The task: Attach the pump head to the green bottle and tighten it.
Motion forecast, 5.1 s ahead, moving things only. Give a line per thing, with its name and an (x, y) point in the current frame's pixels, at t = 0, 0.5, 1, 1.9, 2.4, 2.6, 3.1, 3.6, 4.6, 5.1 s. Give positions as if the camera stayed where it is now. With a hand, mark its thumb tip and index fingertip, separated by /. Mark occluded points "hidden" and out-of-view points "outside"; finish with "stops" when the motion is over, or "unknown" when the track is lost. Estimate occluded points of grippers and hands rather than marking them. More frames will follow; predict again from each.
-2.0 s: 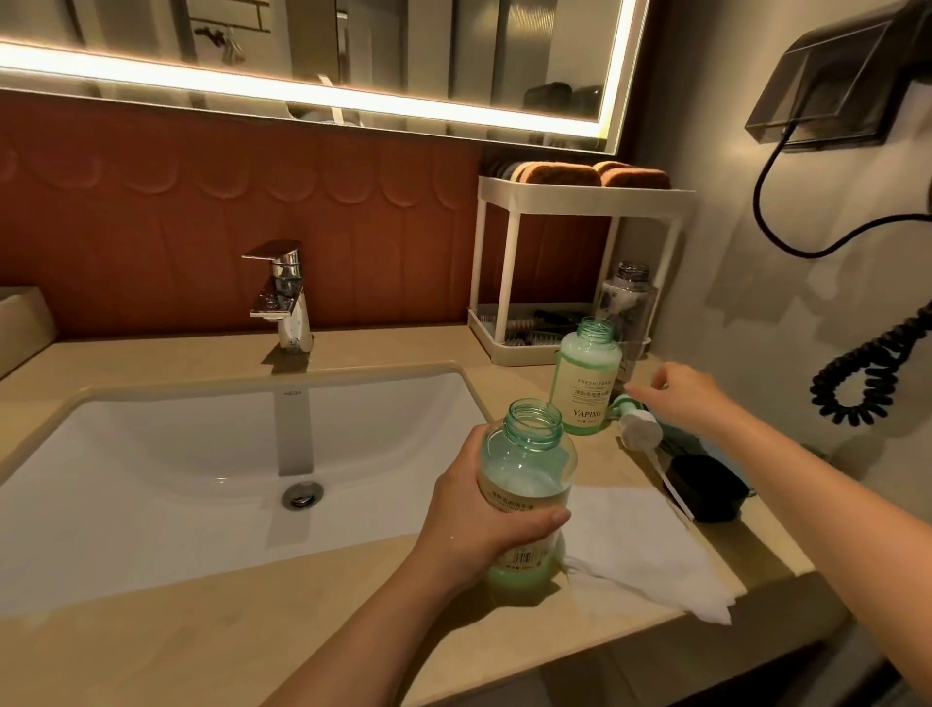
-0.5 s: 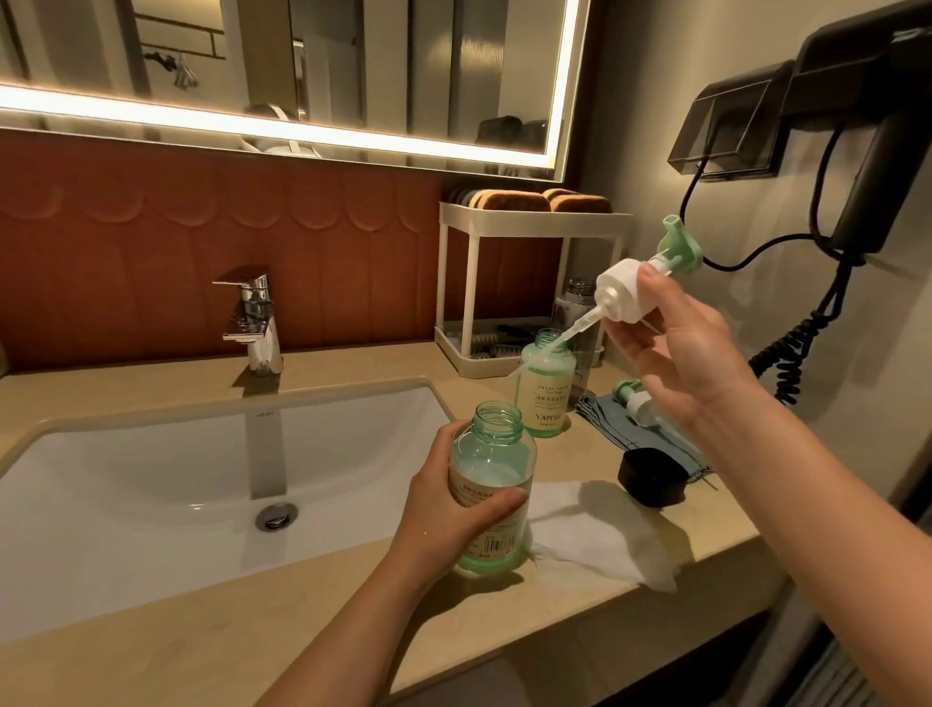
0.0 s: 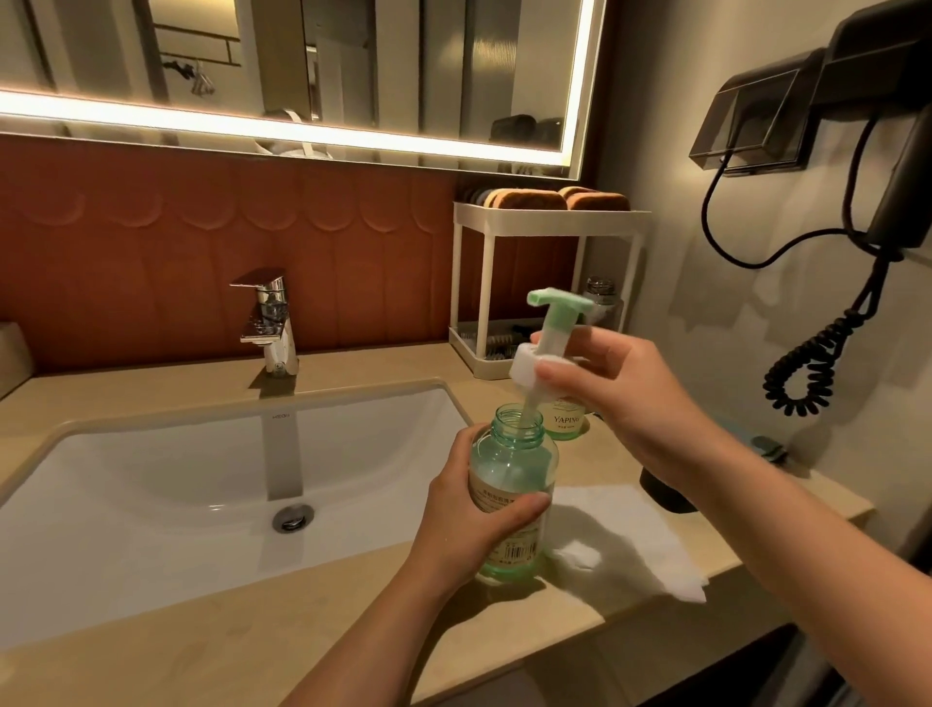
green labeled bottle: (511, 493) (512, 498) (510, 500) (513, 502) (513, 502) (512, 501) (514, 504) (513, 500) (513, 523) (490, 450)
green and white pump head: (539, 364) (514, 417) (512, 425) (514, 424) (516, 426) (513, 425) (518, 428) (509, 428) (517, 438) (474, 370)
left hand: (554, 503)/(510, 429) (550, 501)/(513, 432) (549, 511)/(513, 427) (560, 505)/(515, 429) (556, 509)/(514, 430) (556, 507)/(514, 430) (561, 514)/(503, 430) (560, 516)/(491, 435) (550, 515)/(533, 433) (518, 413)/(481, 377)
right hand: (531, 367)/(527, 336) (503, 432)/(495, 383) (462, 398)/(467, 361) (511, 415)/(488, 387) (496, 392)/(476, 367) (499, 418)/(484, 392) (516, 418)/(483, 390) (489, 419)/(491, 389) (515, 433)/(480, 412) (570, 391)/(552, 372)

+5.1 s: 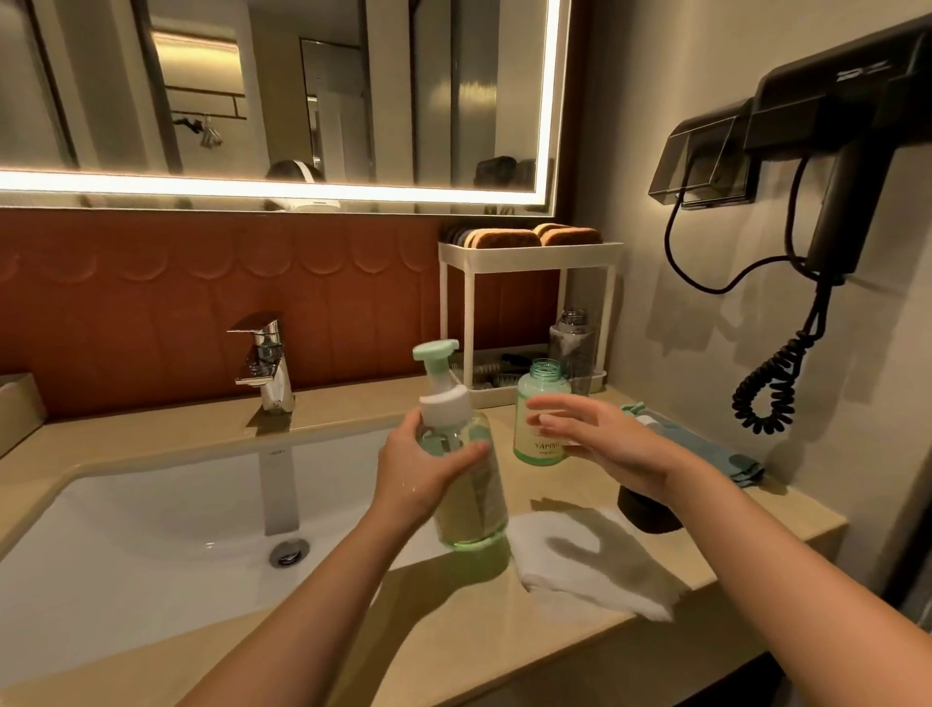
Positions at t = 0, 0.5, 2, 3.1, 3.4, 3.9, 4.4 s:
green labeled bottle: (463, 478) (482, 424) (483, 407) stops
green and white pump head: (446, 404) (477, 370) (486, 359) stops
green labeled bottle: (542, 413) (542, 413) (549, 401) (548, 443) stops
green and white pump head: (644, 420) hidden (646, 411) (632, 308) (613, 320) (564, 353) (552, 369)
left hand: (488, 443)/(454, 409) (512, 397)/(474, 375) (579, 413)/(529, 378) (591, 409)/(550, 380) (571, 408)/(550, 393) stops
right hand: (533, 421)/(519, 402) (604, 410)/(595, 406) (630, 421)/(652, 410) (632, 290)/(631, 298) (605, 307)/(611, 309) (556, 345)/(559, 335) (541, 370)/(539, 347)

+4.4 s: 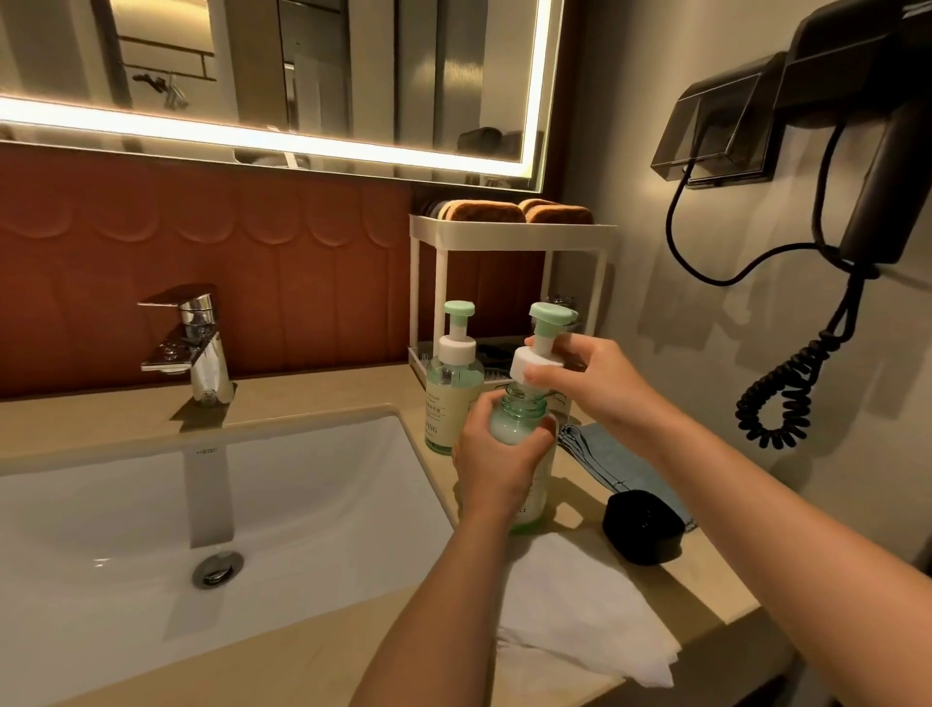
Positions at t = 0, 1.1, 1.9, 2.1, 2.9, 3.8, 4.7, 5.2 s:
green labeled bottle: (524, 459) (522, 464) (519, 464) (516, 465) (510, 469) (509, 471) (516, 452) (506, 405)
green and white pump head: (533, 366) (519, 397) (510, 400) (507, 403) (500, 412) (502, 414) (516, 390) (511, 350)
left hand: (558, 418)/(526, 397) (557, 423)/(521, 393) (566, 448)/(514, 395) (563, 452)/(517, 395) (562, 451)/(513, 393) (562, 456)/(514, 395) (546, 445)/(496, 377) (518, 425)/(492, 390)
right hand: (520, 367)/(519, 338) (497, 388)/(495, 386) (491, 373)/(499, 352) (515, 390)/(494, 378) (507, 395)/(494, 378) (507, 395)/(501, 378) (502, 388)/(525, 375) (497, 361)/(519, 353)

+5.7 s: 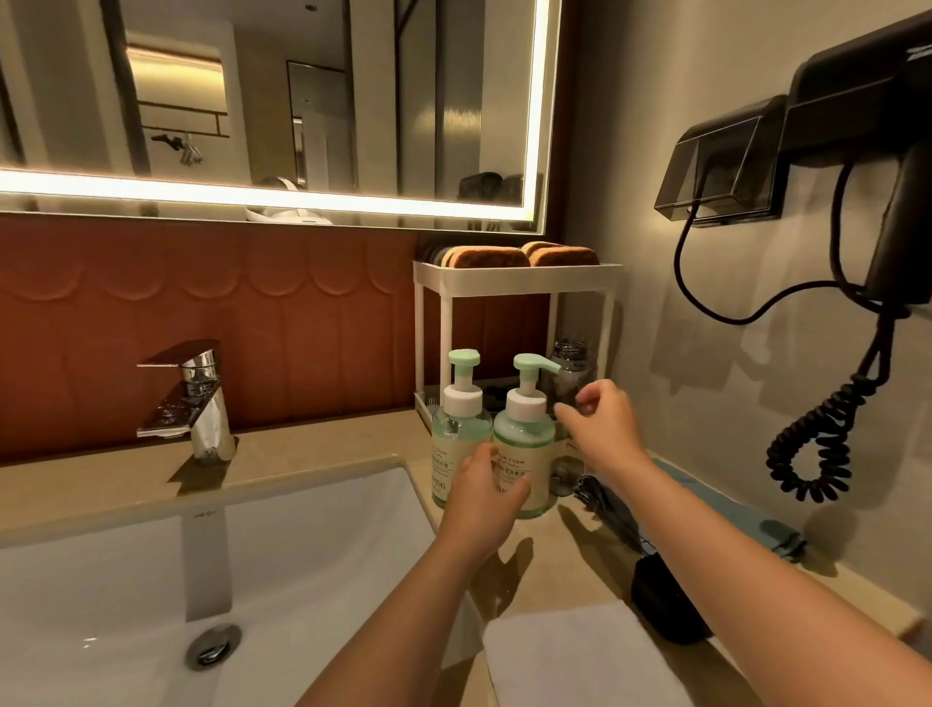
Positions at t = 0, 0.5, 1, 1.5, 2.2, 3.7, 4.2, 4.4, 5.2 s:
tall gray transparent bottle: (568, 411) (568, 406) (611, 360) (583, 494) (564, 520) (547, 512) (539, 511) (534, 511) (530, 520)
black bottle cap: (667, 599) (667, 599) (667, 599) (667, 599) (667, 599) (633, 393) (568, 371) (554, 381) (537, 396)
left hand: (530, 473)/(507, 440) (529, 445)/(514, 414) (546, 440)/(530, 411) (607, 523)/(548, 408) (587, 491)/(527, 404) (580, 493)/(515, 419) (587, 495)/(516, 415) (589, 495)/(516, 416) (598, 497)/(520, 418)
right hand: (555, 400)/(575, 394) (543, 386)/(587, 359) (599, 321)/(640, 303) (563, 418)/(584, 380) (552, 452)/(546, 412) (623, 380)/(642, 357) (557, 366)/(565, 339) (542, 386)/(548, 338) (489, 401)/(539, 354)

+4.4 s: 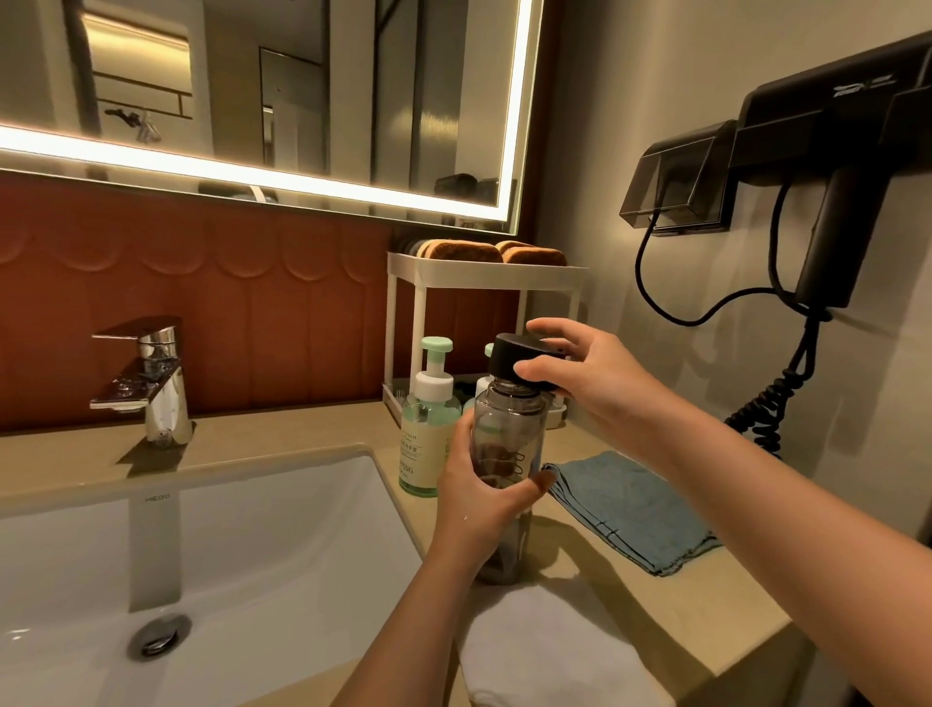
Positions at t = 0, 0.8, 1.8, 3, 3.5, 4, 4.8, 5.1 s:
black bottle cap: (526, 360) (510, 373) (526, 384) (525, 379) (522, 378) (523, 382) stops
left hand: (552, 473)/(486, 398) (561, 474)/(489, 402) (566, 473)/(497, 406) stops
right hand: (513, 367)/(520, 323) (462, 379)/(510, 339) (465, 340)/(521, 346) (475, 380)/(488, 348) (500, 391)/(478, 355) (485, 365)/(469, 339) (488, 380)/(493, 356) (477, 353)/(507, 315)

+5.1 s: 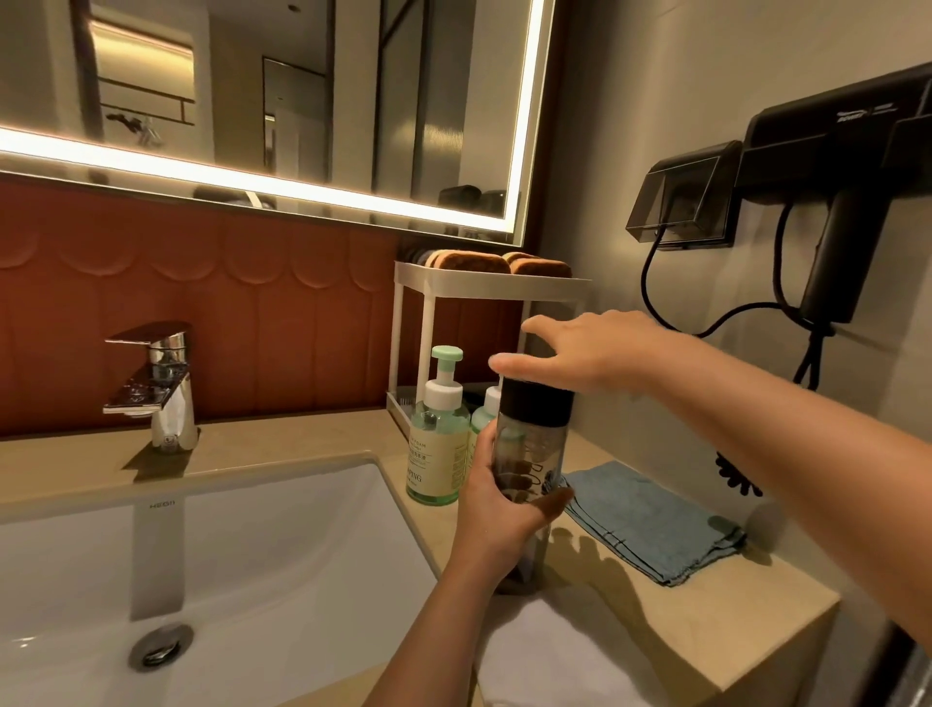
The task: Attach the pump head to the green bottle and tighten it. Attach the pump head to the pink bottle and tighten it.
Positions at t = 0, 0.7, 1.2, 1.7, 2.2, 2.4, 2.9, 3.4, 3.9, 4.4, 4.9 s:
tall gray transparent bottle: (526, 481) (527, 480) (533, 460) (544, 451) (540, 464) (540, 464) hidden hidden hidden hidden hidden
black bottle cap: (536, 396) (533, 393) (534, 374) (545, 370) (552, 374) (552, 374) hidden hidden hidden hidden hidden
left hand: (575, 492)/(516, 413) (561, 494)/(508, 414) (525, 472)/(493, 435) (471, 443)/(471, 439) (311, 480)/(312, 485) (112, 552)/(123, 546) unknown
right hand: (493, 363)/(519, 325) (495, 389)/(504, 358) (500, 386)/(523, 354) (512, 365)/(525, 313) (368, 448)/(385, 415) (209, 521)/(251, 487) outside outside outside outside outside

